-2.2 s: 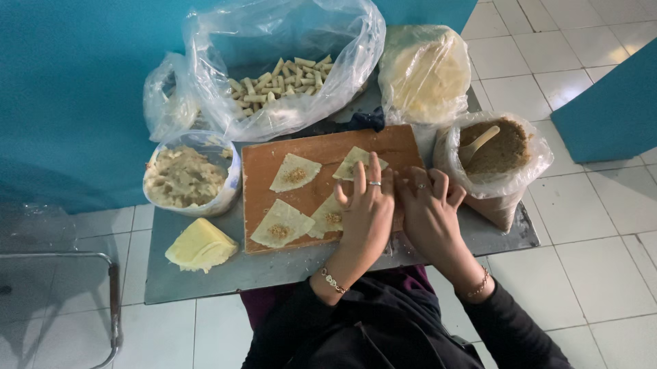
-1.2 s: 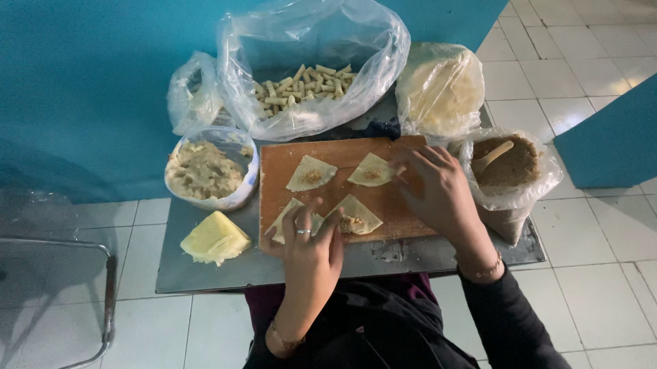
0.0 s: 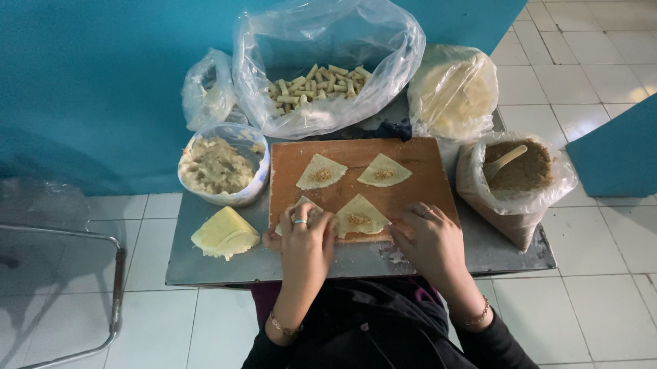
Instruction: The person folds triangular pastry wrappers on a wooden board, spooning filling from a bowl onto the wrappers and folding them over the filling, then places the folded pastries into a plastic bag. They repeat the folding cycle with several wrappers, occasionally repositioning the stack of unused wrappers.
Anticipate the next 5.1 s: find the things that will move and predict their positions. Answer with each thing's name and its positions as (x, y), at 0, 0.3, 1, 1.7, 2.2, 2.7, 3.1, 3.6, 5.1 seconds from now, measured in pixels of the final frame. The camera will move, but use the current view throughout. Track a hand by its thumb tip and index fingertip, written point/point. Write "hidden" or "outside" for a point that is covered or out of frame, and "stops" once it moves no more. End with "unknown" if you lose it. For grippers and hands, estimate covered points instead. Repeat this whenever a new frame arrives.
triangular pastry wrapper with filling: (305, 210) (311, 222) (305, 221) (307, 215) (309, 216) (306, 221) (309, 215) (303, 211) (303, 209)
left hand: (331, 225)/(330, 218) (296, 224)/(294, 212) (285, 230)/(282, 232) (303, 224)/(302, 205) (302, 225)/(307, 208) (304, 248)/(306, 226) (303, 237)/(305, 227) (305, 228)/(301, 223) (302, 228)/(299, 222)
right hand: (389, 229)/(395, 216) (374, 228)/(381, 217) (326, 224)/(331, 216) (318, 234)/(316, 206) (317, 236)/(313, 199) (320, 244)/(309, 196) (317, 244)/(316, 215) (314, 230)/(312, 221) (314, 228)/(308, 216)

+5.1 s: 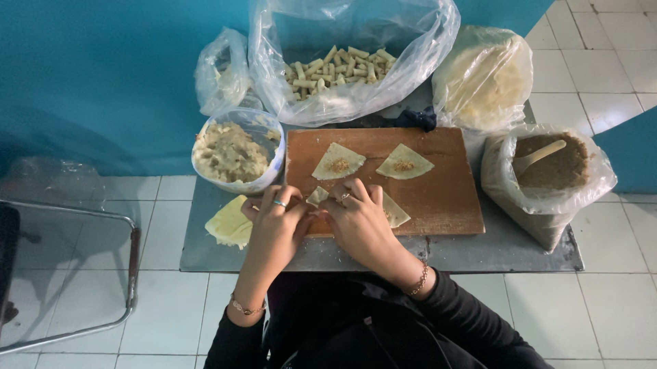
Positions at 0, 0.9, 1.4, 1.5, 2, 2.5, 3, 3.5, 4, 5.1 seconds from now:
triangular pastry wrapper with filling: (317, 199) (318, 197) (319, 195) (320, 195) (317, 191) (313, 186) (315, 185) (311, 180) hidden hidden
left hand: (315, 217)/(312, 212) (313, 213)/(309, 210) (311, 212)/(307, 203) (310, 211)/(310, 198) (308, 206)/(310, 189) (291, 201)/(298, 176) (270, 207)/(279, 190) (271, 208)/(281, 191) (300, 203)/(307, 187) (348, 219)/(347, 203)
right hand: (327, 218)/(321, 205) (331, 216)/(319, 203) (329, 211)/(320, 200) (332, 210)/(320, 197) (334, 208)/(321, 180) (335, 201)/(322, 176) (342, 195)/(321, 183) (321, 182)/(310, 169) (327, 75)/(327, 60) (400, 219)/(406, 213)

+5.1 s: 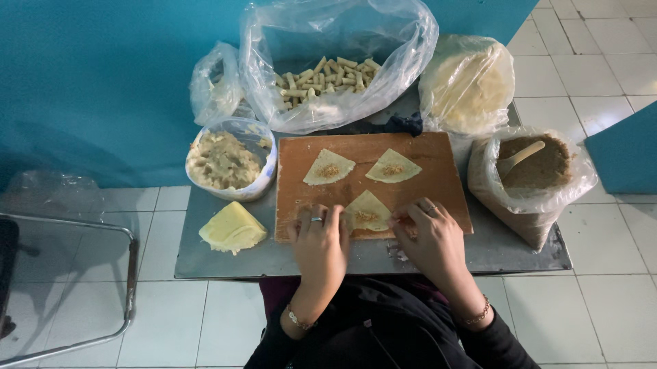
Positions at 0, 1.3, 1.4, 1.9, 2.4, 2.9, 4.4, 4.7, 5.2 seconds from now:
left hand: (342, 224)/(340, 208) (348, 213)/(341, 213) (354, 207)/(348, 207) (360, 213)/(365, 196) (365, 228)/(373, 211) (361, 230)/(367, 205) (371, 229)/(362, 214) (368, 224)/(359, 217) (357, 220)/(361, 212)
right hand: (392, 223)/(398, 217) (385, 223)/(394, 206) (384, 223)/(393, 207) (382, 224)/(392, 203) (381, 221)/(393, 196) (377, 215)/(375, 187) (379, 215)/(381, 209) stops

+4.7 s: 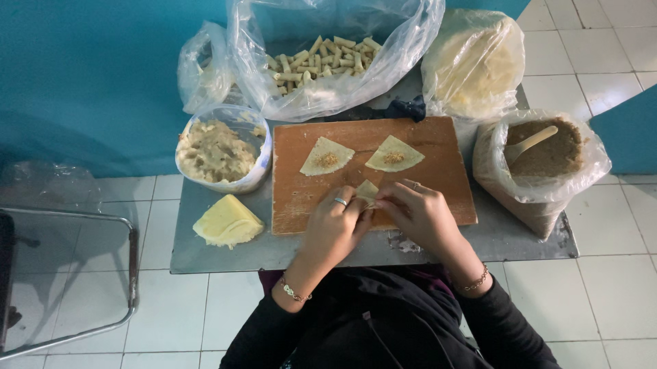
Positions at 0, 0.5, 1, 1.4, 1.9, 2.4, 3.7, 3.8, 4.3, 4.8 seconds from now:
triangular pastry wrapper with filling: (368, 195) (367, 194) (368, 195) (369, 196) (365, 193) (366, 191) (364, 188) (364, 188) (358, 184) (357, 177)
left hand: (368, 213)/(359, 206) (357, 209)/(361, 201) (349, 203)/(354, 200) (363, 211)/(356, 204) (354, 205)/(355, 197) (360, 204)/(361, 199) (347, 201)/(356, 193) (348, 200)/(358, 189) (351, 194)/(355, 187) (333, 185)/(342, 167)
right hand: (379, 203)/(381, 196) (378, 203)/(379, 198) (381, 208)/(377, 199) (376, 215)/(375, 198) (371, 208)/(371, 201) (371, 213)/(368, 199) (372, 202)/(366, 194) (375, 203)/(366, 193) (381, 200)/(366, 177) (380, 204)/(367, 169)

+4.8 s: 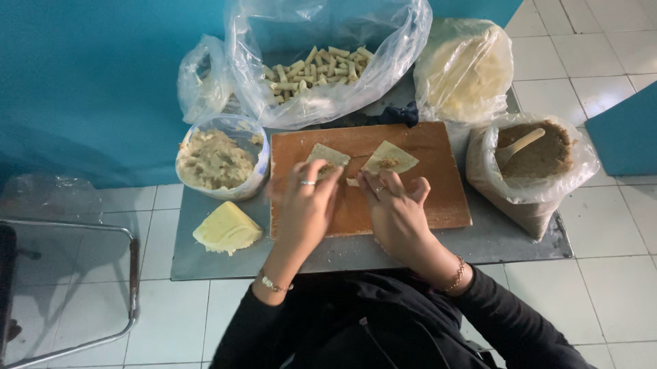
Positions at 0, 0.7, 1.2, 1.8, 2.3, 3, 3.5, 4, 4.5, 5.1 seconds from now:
triangular pastry wrapper with filling: (354, 182) (363, 176) (316, 117) hidden hidden hidden hidden hidden hidden hidden
left hand: (331, 191)/(340, 173) (298, 198)/(301, 185) (307, 193)/(308, 184) (307, 177)/(296, 174) (303, 172)/(301, 173) (323, 158)/(322, 146) (326, 163)/(327, 152) (327, 170)/(326, 164) (328, 165)/(320, 165) (320, 167)/(318, 160)
right hand: (377, 209)/(364, 175) (373, 184)/(364, 171) (328, 133)/(317, 124) (351, 151)/(351, 145) (345, 158)/(352, 154) (341, 159)/(335, 133) (342, 161)/(324, 132) (341, 172)/(315, 130) (336, 159)/(328, 152) (342, 166)/(332, 162)

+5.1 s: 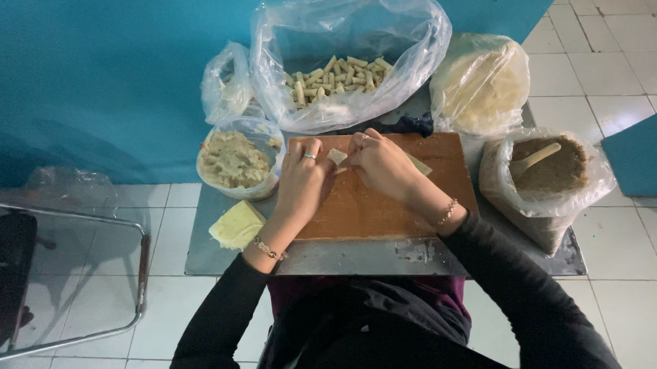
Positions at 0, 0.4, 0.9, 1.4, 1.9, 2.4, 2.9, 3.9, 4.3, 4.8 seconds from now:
triangular pastry wrapper with filling: (337, 160) (335, 158) (333, 156) (335, 158) (332, 155) (331, 154) (328, 151) (330, 146) (344, 160) (311, 91)
left hand: (333, 172)/(331, 165) (333, 174)/(327, 167) (329, 171)/(325, 164) (333, 165)/(329, 160) (330, 166)/(323, 164) (323, 163)/(324, 155) (319, 165)/(324, 149) (278, 118)/(297, 117) (283, 154)/(317, 138) (282, 157)/(313, 145)
right hand: (354, 172)/(344, 168) (346, 175)/(341, 166) (339, 163)/(336, 161) (347, 164)/(339, 156) (342, 164)/(337, 159) (345, 160)/(339, 156) (344, 161)/(332, 143) (344, 147)/(327, 134) (366, 166)/(360, 155) (328, 107)/(314, 94)

